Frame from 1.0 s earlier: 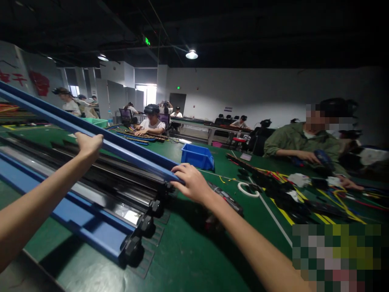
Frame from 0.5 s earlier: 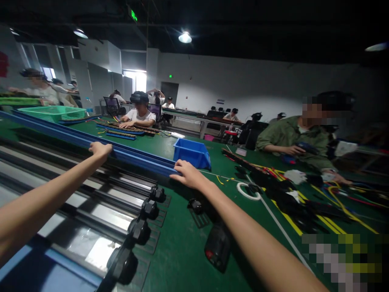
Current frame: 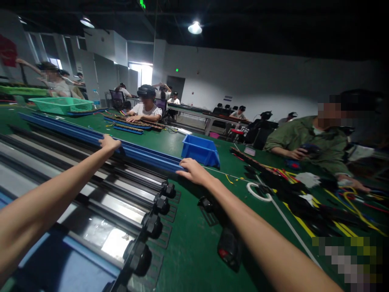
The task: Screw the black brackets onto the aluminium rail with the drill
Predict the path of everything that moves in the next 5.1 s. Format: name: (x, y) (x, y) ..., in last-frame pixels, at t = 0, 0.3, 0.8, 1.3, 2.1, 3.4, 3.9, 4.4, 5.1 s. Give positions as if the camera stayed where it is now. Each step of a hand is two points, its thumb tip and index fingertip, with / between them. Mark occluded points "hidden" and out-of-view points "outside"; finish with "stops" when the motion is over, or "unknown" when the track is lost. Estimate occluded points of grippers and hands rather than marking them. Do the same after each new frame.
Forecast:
long blue aluminium rail: (109, 144) (104, 147) (103, 150) (103, 148) (99, 149) (101, 150) (94, 147) stops
right hand: (178, 173)/(180, 171) (175, 181)/(176, 178) (185, 180)/(188, 185) (175, 179)/(179, 184) (173, 181)/(176, 185) (175, 181)/(175, 186) (160, 188)/(158, 187) outside outside

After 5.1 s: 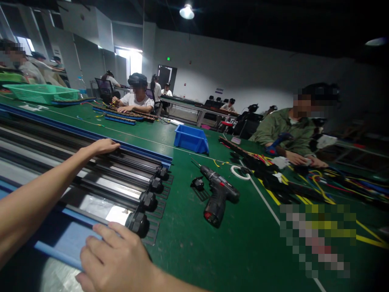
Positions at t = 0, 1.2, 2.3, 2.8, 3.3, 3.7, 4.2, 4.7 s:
long blue aluminium rail: (86, 135) (65, 142) (75, 139) (73, 140) (78, 143) (82, 143) stops
black bracket: (199, 187) (199, 187) (199, 187) (187, 179) (175, 177) stops
left hand: (121, 145)/(114, 151) (109, 151)/(106, 157) (109, 151)/(106, 154) (127, 157)/(123, 162) (127, 157)/(120, 164) stops
right hand: (76, 290)/(88, 256) outside (201, 177)/(204, 175) (189, 182)/(189, 179) (178, 181)/(179, 171) (176, 181)/(177, 175) (173, 180)/(175, 173) (173, 180)/(174, 173)

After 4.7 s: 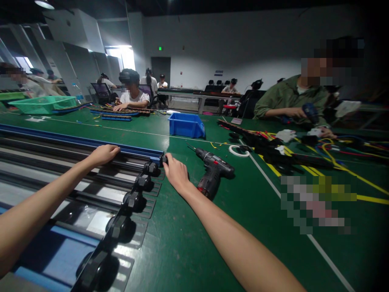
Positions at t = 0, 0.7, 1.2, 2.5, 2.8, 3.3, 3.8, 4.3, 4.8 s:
right hand: (165, 164)/(166, 158) (167, 164)/(169, 157) (170, 163)/(172, 156) (167, 165)/(167, 155) (166, 166)/(166, 155) (166, 166)/(166, 155) (166, 167)/(166, 155) (197, 133)/(195, 130) (223, 155)/(223, 155)

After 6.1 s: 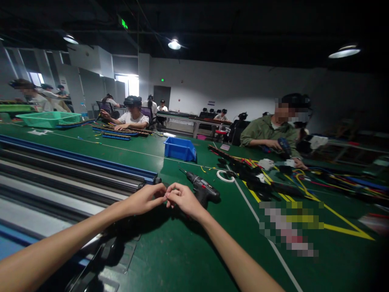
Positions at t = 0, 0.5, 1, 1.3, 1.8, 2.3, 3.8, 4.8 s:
black cordless drill: (205, 191) (205, 191) (205, 191) (198, 195) (199, 193) (201, 187) (201, 220) (202, 222)
left hand: (168, 199)/(169, 198) (168, 200)/(165, 200) (165, 194)/(163, 198) (156, 179)/(154, 185) (153, 176)/(148, 187) (149, 172)/(146, 181) (152, 178)/(151, 181) (154, 178)/(151, 182)
right hand: (166, 193)/(168, 193) (168, 198)/(167, 198) (171, 190)/(171, 194) (195, 191)/(205, 198) (195, 193)/(199, 196) (204, 184)/(202, 189) (200, 208)/(193, 207) (199, 211)/(190, 207)

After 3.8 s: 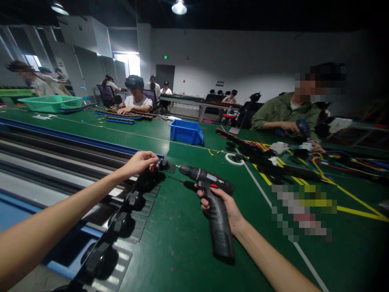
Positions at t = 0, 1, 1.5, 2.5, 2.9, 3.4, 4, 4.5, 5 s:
long blue aluminium rail: (81, 139) (81, 139) (81, 139) (81, 139) (86, 141) (92, 139) stops
black cordless drill: (212, 200) (214, 201) (215, 201) (216, 199) (215, 177) (213, 172) stops
left hand: (160, 159)/(158, 162) (161, 159)/(158, 163) (162, 160)/(159, 164) (161, 160)/(164, 147) (159, 163)/(161, 156) (162, 161)/(163, 155) (162, 161)/(160, 163) stops
right hand: (211, 189)/(203, 188) (209, 191)/(199, 188) (209, 191)/(199, 189) (212, 187)/(203, 184) (210, 168)/(204, 167) (210, 168)/(204, 168) (209, 168)/(202, 169) (207, 168)/(201, 168) (206, 168)/(200, 171)

